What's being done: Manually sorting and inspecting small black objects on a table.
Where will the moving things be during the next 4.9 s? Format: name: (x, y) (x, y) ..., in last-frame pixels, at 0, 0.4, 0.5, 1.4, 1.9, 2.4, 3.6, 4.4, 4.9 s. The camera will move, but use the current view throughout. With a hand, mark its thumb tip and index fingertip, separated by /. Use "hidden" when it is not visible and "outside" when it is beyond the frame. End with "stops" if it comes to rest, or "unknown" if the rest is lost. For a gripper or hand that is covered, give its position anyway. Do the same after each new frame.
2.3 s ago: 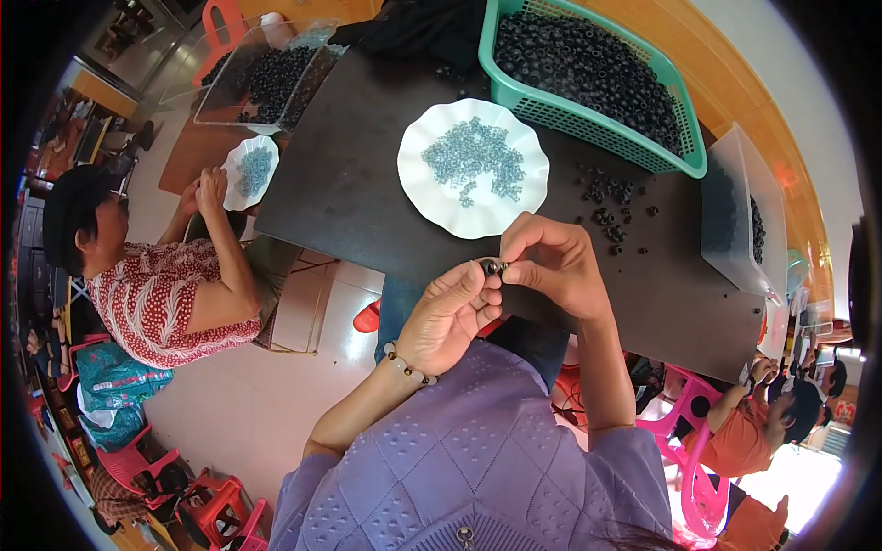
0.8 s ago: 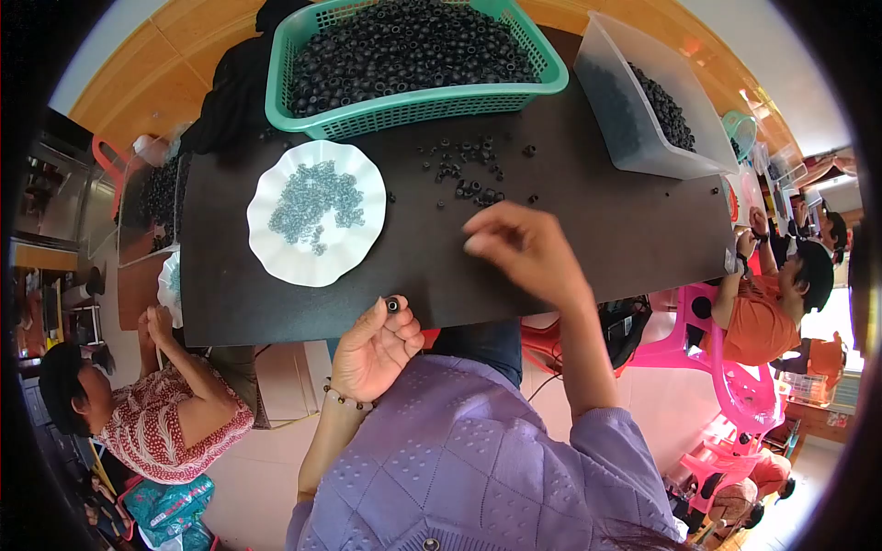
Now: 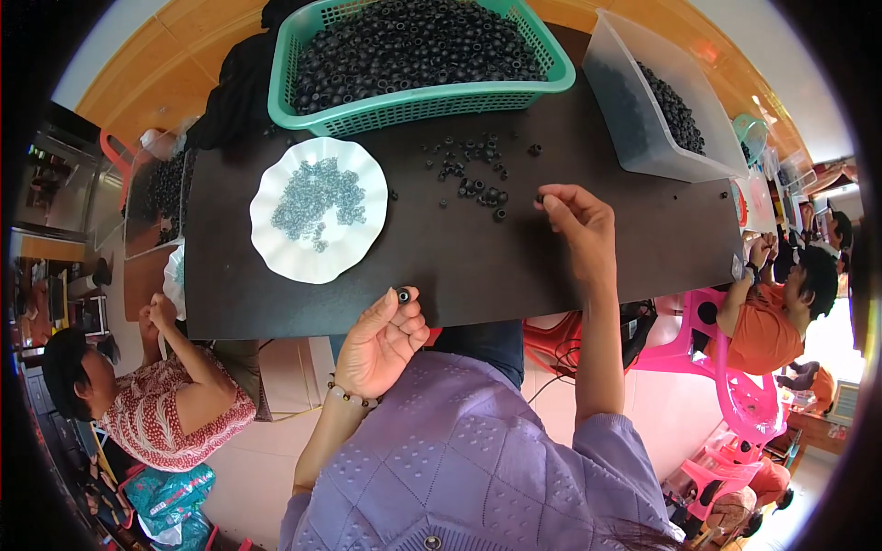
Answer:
black round plastic shell: (404, 296) (435, 287) (434, 289) (433, 299) (436, 309) (434, 321) hidden (439, 315) (448, 331)
small black plastic insert: (540, 198) (468, 274) (454, 285) (443, 301) (443, 309) (439, 323) hidden (439, 315) (448, 331)
left hand: (384, 292)/(409, 292) (415, 290)/(442, 285) (413, 292)/(438, 287) (413, 299)/(433, 302) (417, 308)/(435, 311) (413, 322)/(435, 320) (454, 375)/(452, 369) (424, 322)/(438, 315) (434, 330)/(444, 335)
right hand: (545, 201)/(542, 195) (472, 273)/(472, 267) (460, 288)/(461, 277) (451, 304)/(452, 294) (445, 317)/(436, 286) (441, 329)/(412, 310) (450, 379)/(432, 364) (457, 315)/(417, 297) (452, 334)/(430, 317)

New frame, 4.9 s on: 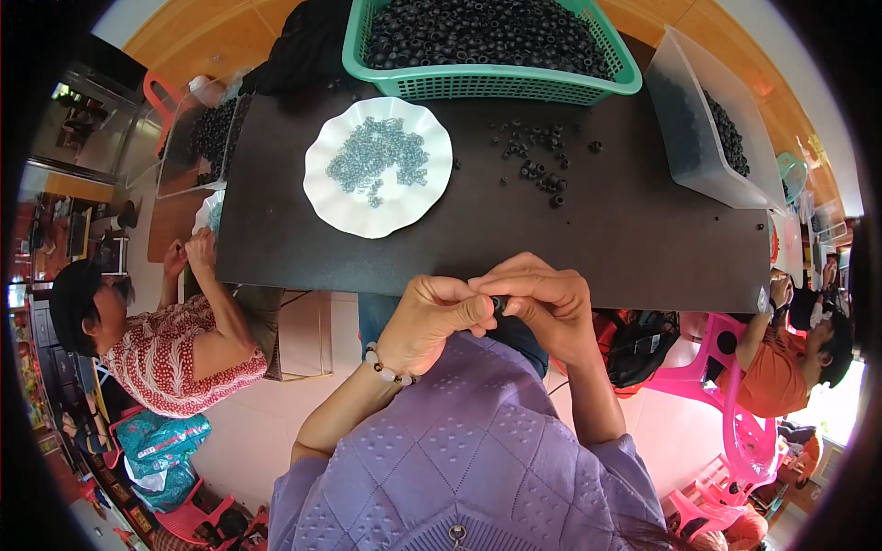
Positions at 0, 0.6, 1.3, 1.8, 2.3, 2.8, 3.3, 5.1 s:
black round plastic shell: (498, 303) (494, 294) (503, 286) hidden hidden hidden hidden hidden
small black plastic insert: (498, 303) (494, 294) (503, 286) hidden hidden hidden hidden hidden
black round plastic shell: (557, 201) (557, 201) (557, 201) (557, 201) (557, 201) (559, 204) (515, 257) hidden
left hand: (484, 300)/(490, 308) (479, 297)/(489, 298) (480, 281)/(495, 285) (451, 248)/(473, 238) unknown
right hand: (502, 306)/(484, 286) (509, 315)/(495, 272) (505, 296)/(505, 273) (743, 136)/(748, 122) (573, 180)/(574, 171) (559, 212)/(566, 194) (525, 270)/(529, 220) (484, 316)/(485, 300)

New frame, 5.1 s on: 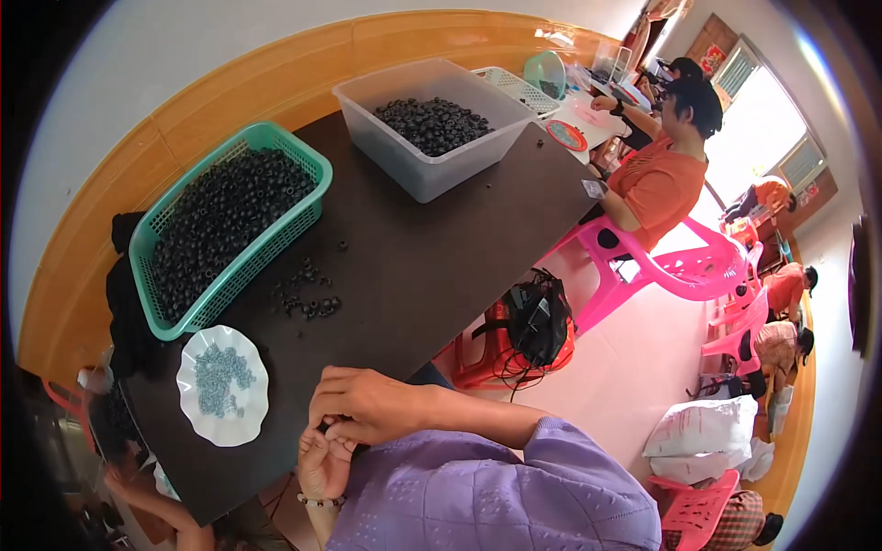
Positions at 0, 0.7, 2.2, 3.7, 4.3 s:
black round plastic shell: hidden (287, 433) (279, 424) (265, 424) (289, 405)
small clear bluish ring: hidden hidden (216, 392) (274, 414) (298, 401)
left hand: (316, 438)/(325, 415) (288, 432)/(301, 424) (283, 423)/(299, 411) (272, 427)/(282, 415) (286, 407)/(302, 398)
right hand: (338, 435)/(328, 426) (269, 361)/(263, 361) (218, 393)/(222, 388) (269, 403)/(273, 403) (360, 265)/(362, 262)

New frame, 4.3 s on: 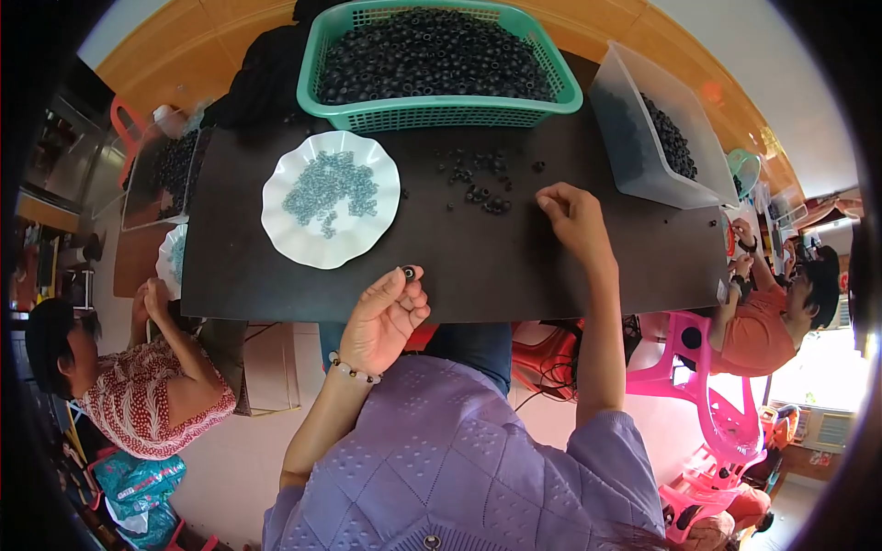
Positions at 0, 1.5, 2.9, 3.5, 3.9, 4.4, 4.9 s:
black round plastic shell: (408, 273) (408, 277) (432, 297) (440, 313) (434, 318) (424, 311) (423, 310)
small black plastic insert: hidden (482, 197) (441, 297) (448, 314) (438, 317) (431, 310) (432, 310)
left hand: (393, 270)/(416, 272) (392, 276)/(415, 278) (415, 298)/(432, 304) (430, 316)/(442, 313) (424, 326)/(437, 303) (415, 319)/(429, 307) (413, 316)/(425, 320)
right hand: (546, 199)/(546, 197) (494, 203)/(487, 194) (447, 304)/(448, 289) (451, 312)/(433, 285) (451, 320)/(415, 314) (441, 308)/(404, 298) (440, 310)/(441, 304)

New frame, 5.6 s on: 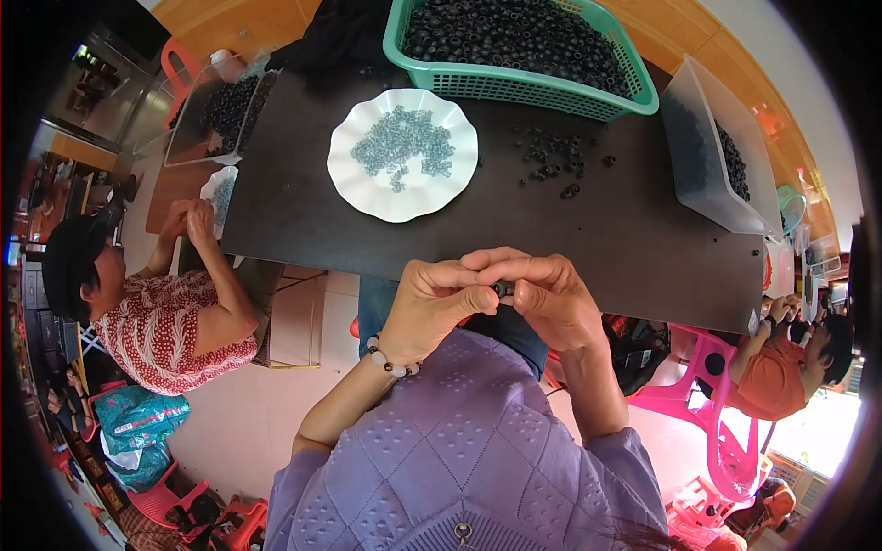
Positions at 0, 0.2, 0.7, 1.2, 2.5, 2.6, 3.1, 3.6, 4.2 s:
black round plastic shell: (500, 289) (502, 291) (500, 294) (507, 341) (492, 277) (499, 275) (527, 261) hidden hidden
small black plastic insert: (507, 289) (509, 291) (503, 294) (513, 341) hidden hidden hidden hidden hidden
left hand: (490, 291)/(497, 285) (489, 295)/(498, 293) (491, 294)/(498, 297) (503, 347)/(499, 333) (485, 279)/(479, 295) (490, 276)/(484, 290) (509, 245)/(518, 258) (478, 239)/(493, 243) (483, 249)/(501, 253)
right hand: (519, 285)/(484, 276) (517, 296)/(485, 281) (521, 296)/(491, 283) (514, 345)/(492, 334) (508, 278)/(491, 262) (512, 278)/(498, 260) (527, 274)/(519, 246) (626, 223)/(630, 206) (656, 165)/(659, 155)

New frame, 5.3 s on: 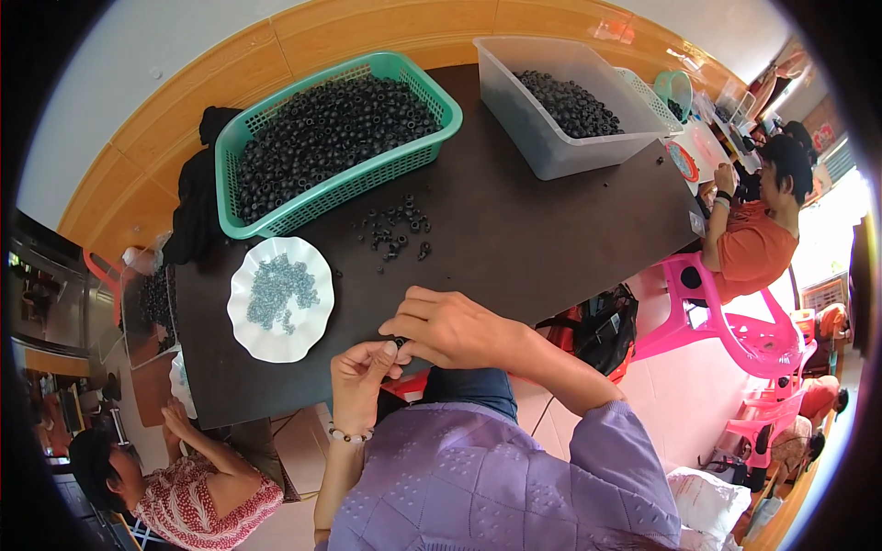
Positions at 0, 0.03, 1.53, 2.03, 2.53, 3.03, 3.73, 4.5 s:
black round plastic shell: (398, 342) (397, 341) (398, 319) (433, 275) (424, 293) (402, 345) (374, 345) (379, 358)
left hand: (392, 347)/(399, 350) (391, 346)/(399, 351) (385, 319)/(402, 342) (379, 319)/(384, 334) (398, 331)/(381, 311) (385, 342)/(407, 351) (362, 347)/(383, 337) (357, 354)/(383, 352)
right hand: (407, 354)/(390, 329) (407, 354)/(391, 330) (408, 323)/(396, 309) (436, 282)/(431, 272) (431, 299)/(423, 283) (413, 346)/(399, 334) (401, 341)/(389, 319) (388, 364)/(373, 351)

